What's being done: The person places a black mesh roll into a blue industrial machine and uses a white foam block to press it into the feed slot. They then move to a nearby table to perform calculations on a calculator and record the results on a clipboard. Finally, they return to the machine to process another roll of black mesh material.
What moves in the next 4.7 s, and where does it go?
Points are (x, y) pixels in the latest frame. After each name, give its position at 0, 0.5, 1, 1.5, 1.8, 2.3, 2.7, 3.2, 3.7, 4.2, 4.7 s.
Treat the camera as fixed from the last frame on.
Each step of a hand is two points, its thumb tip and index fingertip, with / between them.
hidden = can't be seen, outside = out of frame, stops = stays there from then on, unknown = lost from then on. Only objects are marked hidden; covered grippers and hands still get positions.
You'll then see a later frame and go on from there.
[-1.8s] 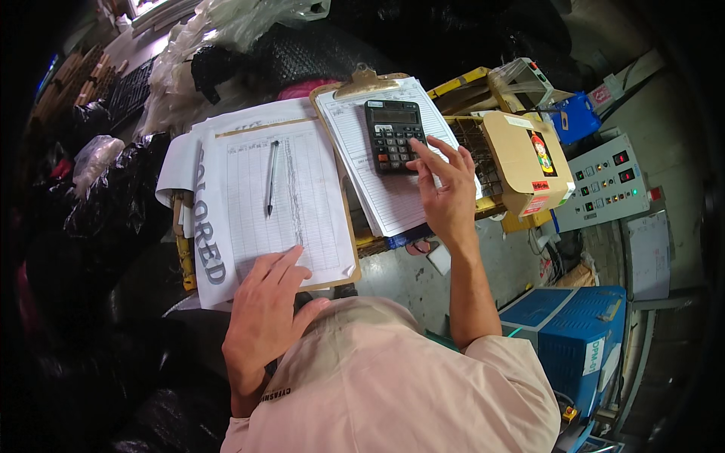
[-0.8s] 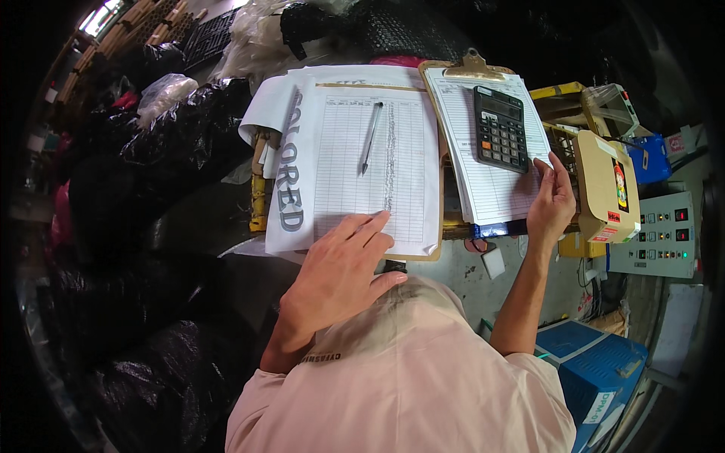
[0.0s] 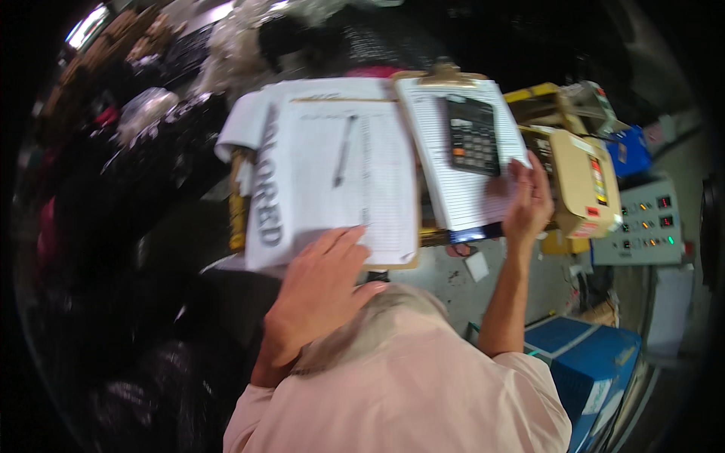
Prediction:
right hand: (519, 169)/(523, 151) (508, 162)/(508, 135) (511, 154)/(514, 129) (514, 150)/(514, 130) (514, 151)/(515, 130) (487, 133)/(483, 104) (483, 138)/(474, 110) (491, 152)/(486, 120) (514, 154)/(515, 136) (523, 166)/(522, 150) (515, 164)/(518, 146)

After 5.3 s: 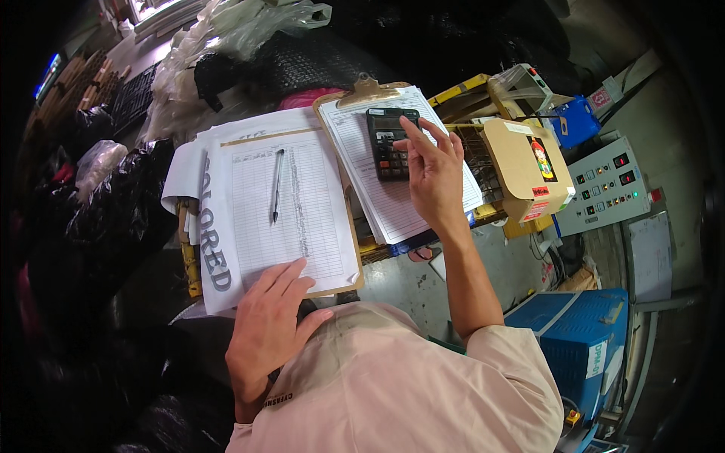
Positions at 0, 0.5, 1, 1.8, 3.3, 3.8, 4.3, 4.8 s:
clear ballpoint pen with black cap: (278, 186) (278, 186) (278, 186) (278, 186) (340, 235) (362, 245) (354, 245) (348, 242)
left hand: (327, 314)/(307, 284) (328, 313)/(309, 283) (328, 312)/(310, 282) (326, 312)/(309, 282) (312, 316)/(295, 262) (312, 316)/(297, 264) stops
right hand: (412, 147)/(401, 121) (423, 170)/(412, 138) (430, 151)/(421, 122) (398, 215)/(389, 187) (316, 232)/(313, 215) (320, 220)/(331, 237) (310, 224)/(326, 238) (315, 232)/(323, 225)

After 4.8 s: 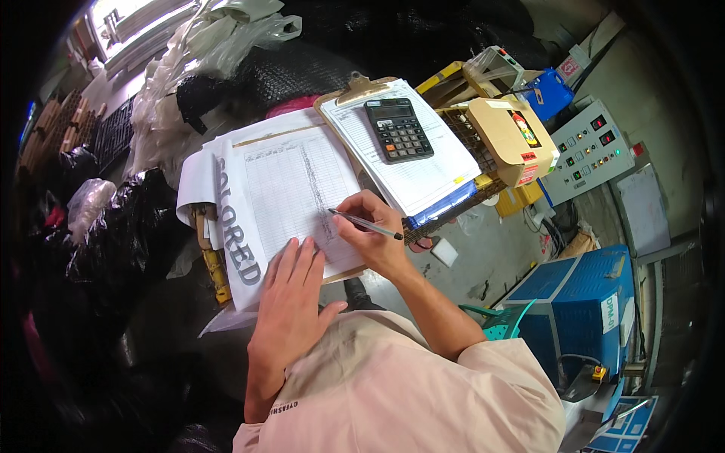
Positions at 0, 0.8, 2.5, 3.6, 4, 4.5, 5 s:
right hand: (335, 219)/(341, 212) (340, 215)/(348, 222) (339, 219)/(359, 235) (342, 219)/(360, 236) (336, 225)/(351, 237) (338, 221)/(354, 234) (345, 214)/(365, 232)

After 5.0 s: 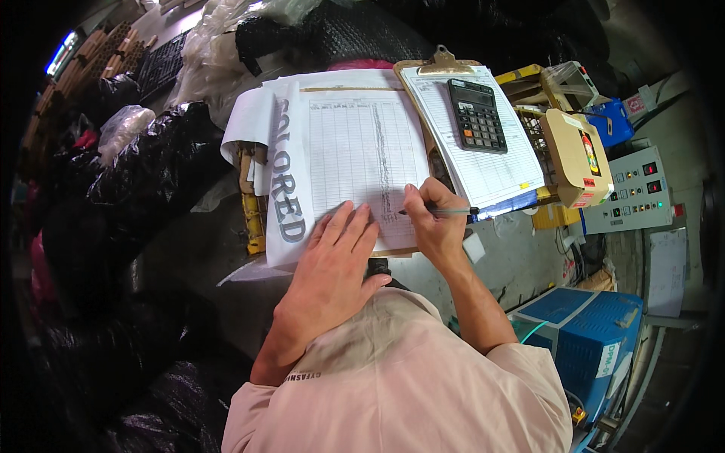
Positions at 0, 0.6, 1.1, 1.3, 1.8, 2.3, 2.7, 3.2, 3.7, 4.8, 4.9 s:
clear ballpoint pen with black cap: (439, 211) (447, 200) (448, 205) (389, 169) (430, 192) hidden hidden hidden hidden hidden hidden
black mesh-textured bubble wrap sheet: hidden hidden hidden hidden outside outside outside outside outside (429, 441) (427, 443)
left hand: (383, 277)/(372, 224) (383, 277)/(372, 224) (392, 284)/(384, 232) (398, 318)/(403, 274) (418, 349)/(418, 326) (503, 392)/(507, 377) (501, 419)/(503, 411) (498, 431)/(502, 425) (471, 424)/(482, 413) (457, 388)/(466, 380) (459, 393)/(464, 388)
right hand: (406, 189)/(421, 212) (409, 182)/(422, 206) (407, 189)/(413, 198) (366, 153)/(380, 170) (456, 318)/(456, 314) (502, 414)/(498, 416) (459, 431)/(450, 433) (459, 449)/(450, 449) outside (421, 437)/(407, 444) (427, 432)/(422, 435)

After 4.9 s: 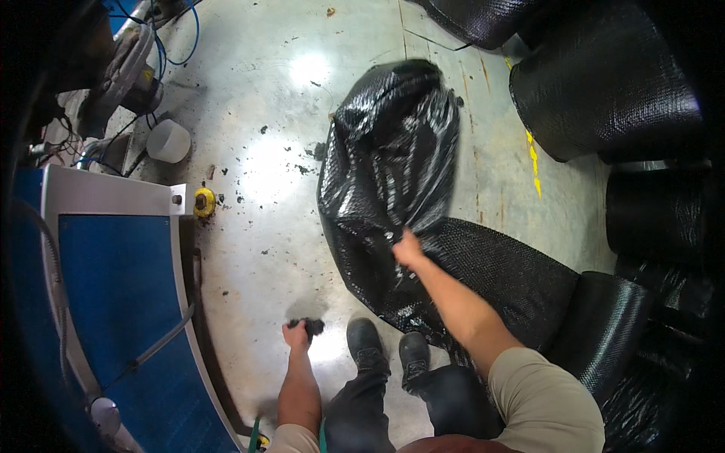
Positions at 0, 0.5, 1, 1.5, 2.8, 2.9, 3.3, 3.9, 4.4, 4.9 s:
black mesh-textured bubble wrap sheet: (390, 202) (426, 322) (641, 407) hidden hidden hidden hidden hidden hidden hidden
left hand: (297, 324)/(282, 323) (423, 344)/(424, 335) (642, 382)/(632, 352) (632, 438)/(639, 392) unknown
right hand: (386, 247)/(394, 227) (458, 436)/(436, 418) unknown

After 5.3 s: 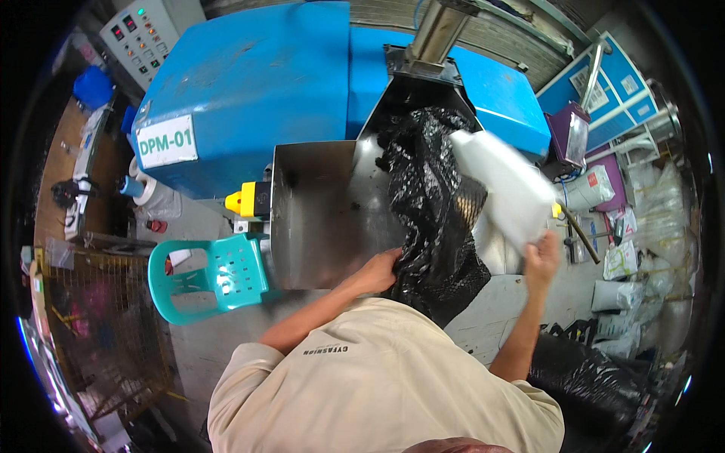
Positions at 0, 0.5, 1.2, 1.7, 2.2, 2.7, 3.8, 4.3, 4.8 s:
black mesh-textured bubble wrap sheet: (433, 213) (410, 205) (450, 190) (438, 233) (413, 242) (392, 221) (417, 196) (424, 229) (432, 242)
white foam block: (506, 188) (433, 129) (539, 165) (432, 178) (427, 131) (474, 179) (446, 108) (407, 123) (418, 128)
left hand: (395, 272)/(409, 253) (383, 244)/(379, 232) (428, 265)/(444, 249) (391, 287)/(409, 275) (383, 238)/(384, 237) (351, 213)/(343, 200) (396, 206)/(382, 181) (402, 197)/(396, 177) (414, 179)/(402, 169)
right hand: (531, 245)/(537, 233) (444, 164)/(451, 144) (543, 213)/(555, 201) (459, 217)/(458, 192) (435, 164)/(445, 146) (499, 221)/(497, 195) (468, 134)/(464, 111) (430, 125)/(428, 113) (397, 176)/(417, 138)

